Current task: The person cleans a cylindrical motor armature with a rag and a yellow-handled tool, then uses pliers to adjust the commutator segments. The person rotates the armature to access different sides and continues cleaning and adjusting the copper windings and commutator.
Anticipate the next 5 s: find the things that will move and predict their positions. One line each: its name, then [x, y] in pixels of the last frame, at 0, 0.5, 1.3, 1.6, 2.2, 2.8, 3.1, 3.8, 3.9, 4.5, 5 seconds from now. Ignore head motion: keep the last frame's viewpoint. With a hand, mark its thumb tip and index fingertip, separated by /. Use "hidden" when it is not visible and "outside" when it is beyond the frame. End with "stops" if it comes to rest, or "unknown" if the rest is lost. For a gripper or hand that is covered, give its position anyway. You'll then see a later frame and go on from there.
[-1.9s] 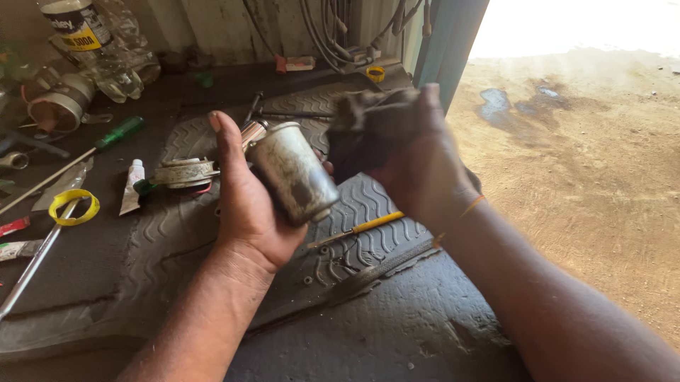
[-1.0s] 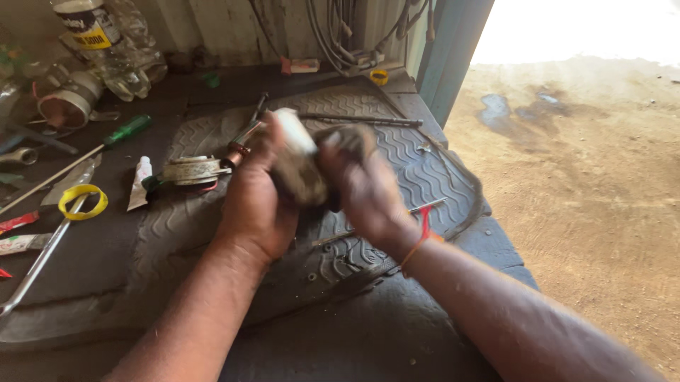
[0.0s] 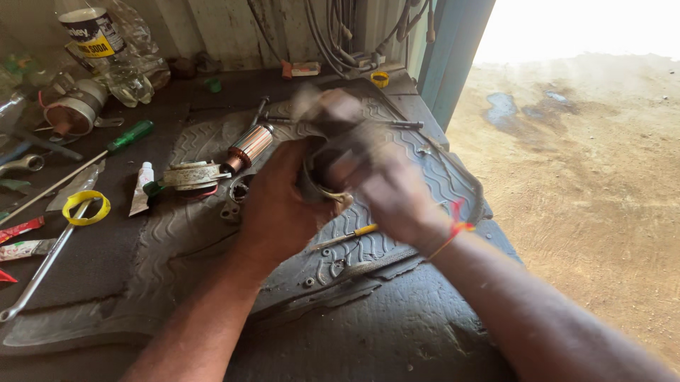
cylindrical metal motor housing: [322, 175] [306, 168] [307, 180] [323, 189] [333, 188] [371, 138] [356, 135] stops
dark dirty rag: [340, 133] [353, 150] [352, 153] [414, 144] [414, 139] [445, 130] [415, 126] [414, 125] [414, 122] [399, 132] [305, 164]
copper-wound motor armature: [250, 146] [250, 146] [250, 146] [250, 146] [250, 146] [250, 146] [250, 146] [254, 141] [253, 138] [309, 134] [283, 140]
left hand: [353, 199]/[327, 144] [346, 193]/[317, 136] [336, 200]/[319, 160] [354, 212]/[336, 149] [357, 198]/[351, 149] [377, 172]/[369, 122] [352, 158]/[339, 105] [268, 157]/[231, 147] [264, 155]/[228, 145] [295, 131]/[312, 127] [287, 145]/[309, 134]
right hand: [342, 167]/[335, 115] [363, 150]/[343, 135] [367, 145]/[360, 127] [449, 92]/[419, 100] [429, 107]/[430, 104] [442, 93]/[445, 94] [406, 117]/[407, 115] [414, 111]/[414, 115] [416, 107]/[415, 113] [435, 81]/[416, 90] [301, 191]/[305, 126]

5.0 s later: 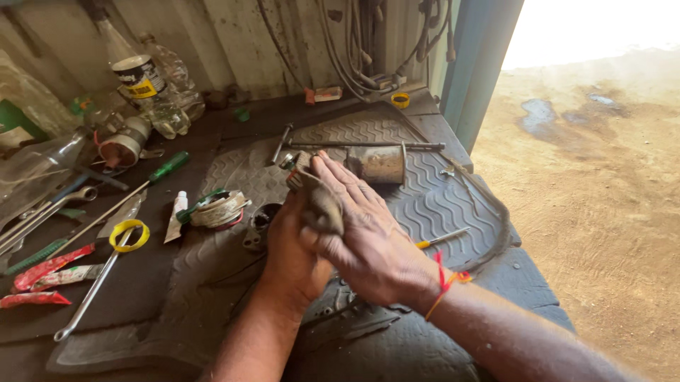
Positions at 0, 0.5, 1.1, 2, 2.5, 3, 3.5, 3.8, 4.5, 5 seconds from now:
dark dirty rag: [322, 202] [321, 210] [320, 220] [386, 192] [358, 219] [354, 220] [366, 213] [366, 214] [383, 202] [362, 233]
copper-wound motor armature: [301, 178] [296, 177] [303, 177] [348, 213] [330, 205] [330, 206] [330, 204] [347, 212] [337, 209] [323, 205]
left hand: [305, 181]/[327, 169] [289, 171]/[320, 165] [291, 170]/[319, 161] [331, 187]/[352, 189] [312, 182]/[334, 185] [310, 182]/[333, 184] [310, 179]/[337, 182] [326, 184]/[350, 184] [312, 181]/[342, 183] [293, 181]/[328, 182]
right hand: [318, 229]/[322, 164] [316, 249]/[318, 168] [327, 251]/[318, 177] [376, 185]/[383, 161] [353, 225]/[346, 202] [350, 233]/[344, 215] [376, 189]/[375, 168] [361, 191]/[361, 172] [399, 175]/[395, 161] [356, 223]/[349, 216]

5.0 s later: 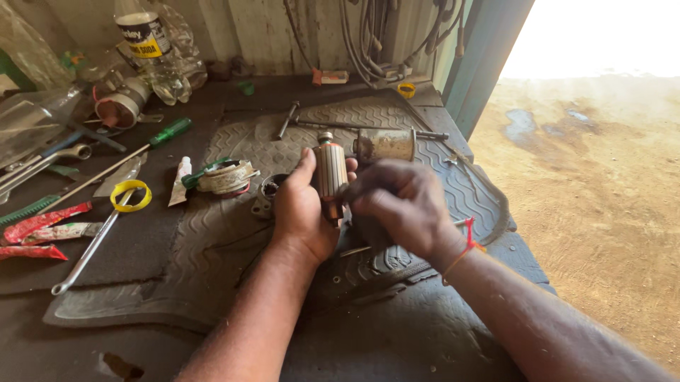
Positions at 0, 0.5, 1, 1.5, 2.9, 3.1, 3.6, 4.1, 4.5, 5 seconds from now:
dark dirty rag: [372, 202] [445, 159] [417, 159] [386, 169] [399, 182] [393, 182] [388, 196] [405, 175] [374, 207] [399, 186]
copper-wound motor armature: [330, 174] [331, 171] [338, 173] [345, 179] [330, 169] [337, 174] [329, 166] [337, 173] [327, 169] [332, 172]
left hand: [304, 146]/[338, 150] [318, 146]/[333, 146] [318, 147]/[345, 149] [330, 152]/[348, 152] [318, 147]/[330, 147] [327, 148]/[342, 146] [311, 144]/[333, 144] [323, 145]/[344, 150] [311, 144]/[332, 144] [322, 144]/[337, 145]
right hand: [367, 192]/[360, 185] [475, 122]/[468, 120] [412, 144]/[408, 136] [363, 173]/[365, 150] [406, 154]/[399, 145] [378, 160]/[375, 139] [381, 185]/[368, 177] [393, 153]/[388, 132] [361, 210]/[345, 198] [393, 162]/[386, 144]

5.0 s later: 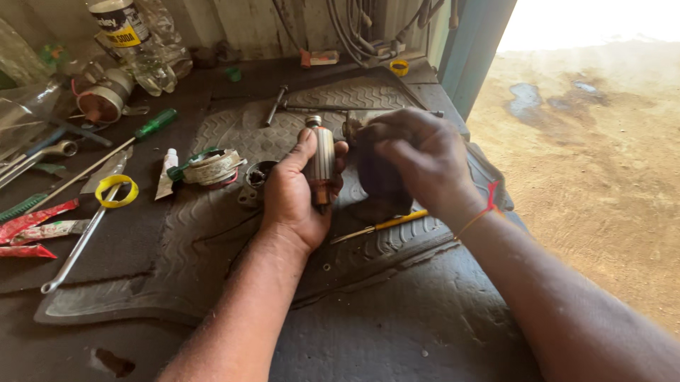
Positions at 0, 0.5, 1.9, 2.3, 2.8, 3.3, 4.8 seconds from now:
thin yellow-handled tool: [401, 220] [401, 220] [434, 104] [404, 131] [396, 121] [418, 133] [395, 125]
right hand: [381, 145]/[373, 126] [396, 132]/[390, 109] [444, 97]/[434, 72] [409, 114]/[403, 101] [380, 159]/[386, 152] [365, 153]/[371, 146] [376, 148]/[385, 148]

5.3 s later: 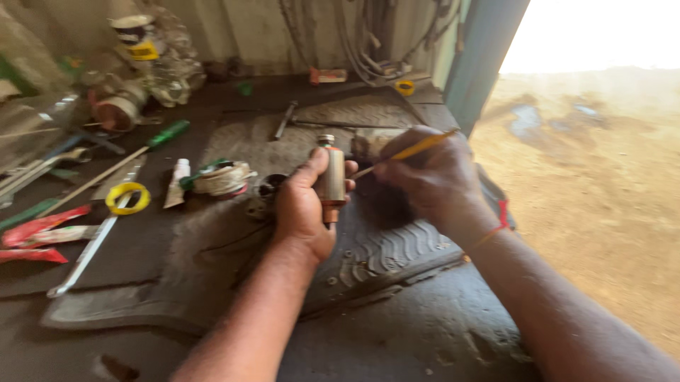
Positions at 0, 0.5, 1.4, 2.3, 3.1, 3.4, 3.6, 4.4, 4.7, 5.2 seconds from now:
thin yellow-handled tool: [416, 149] [430, 150] [424, 153] [414, 169] [374, 192] [388, 179] [410, 178] [428, 162] [425, 165] [417, 180]
right hand: [379, 171]/[383, 159] [374, 159]/[383, 154] [367, 151]/[379, 152] [357, 178]/[373, 176] [317, 219]/[323, 202] [338, 209]/[342, 192] [352, 200]/[357, 184] [371, 156]/[381, 154] [364, 163]/[379, 162] [361, 190]/[374, 183]

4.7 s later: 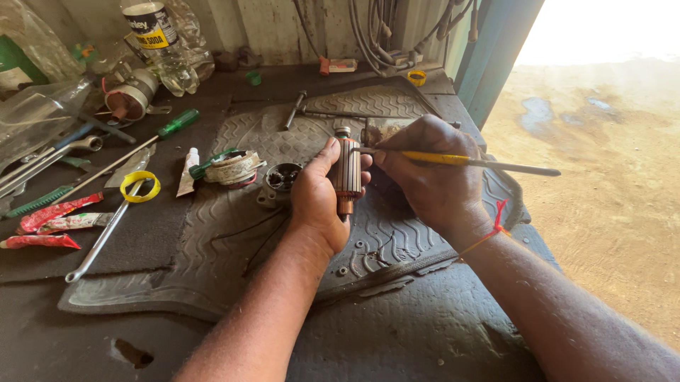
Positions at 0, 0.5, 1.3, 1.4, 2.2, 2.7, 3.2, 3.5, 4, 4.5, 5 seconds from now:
thin yellow-handled tool: [438, 158] [430, 174] [439, 162] [439, 162] [431, 174] [439, 165] [441, 163] [440, 164] [426, 183] [440, 166] [439, 165]
left hand: [331, 142]/[352, 145] [324, 143]/[346, 145] [337, 147]/[355, 148] [337, 147]/[356, 148] [327, 145]/[348, 148] [340, 149]/[354, 147] [341, 148]/[355, 148] [341, 149]/[356, 148] [330, 147]/[348, 150] [340, 150]/[350, 149] [344, 150]/[350, 152]
right hand: [376, 155]/[391, 154] [372, 183]/[385, 176] [380, 154]/[393, 150] [379, 154]/[392, 150] [373, 183]/[387, 177] [382, 155]/[395, 151] [385, 153]/[396, 151] [383, 156]/[395, 154] [369, 187]/[384, 179] [383, 157]/[395, 155] [382, 156]/[393, 153]

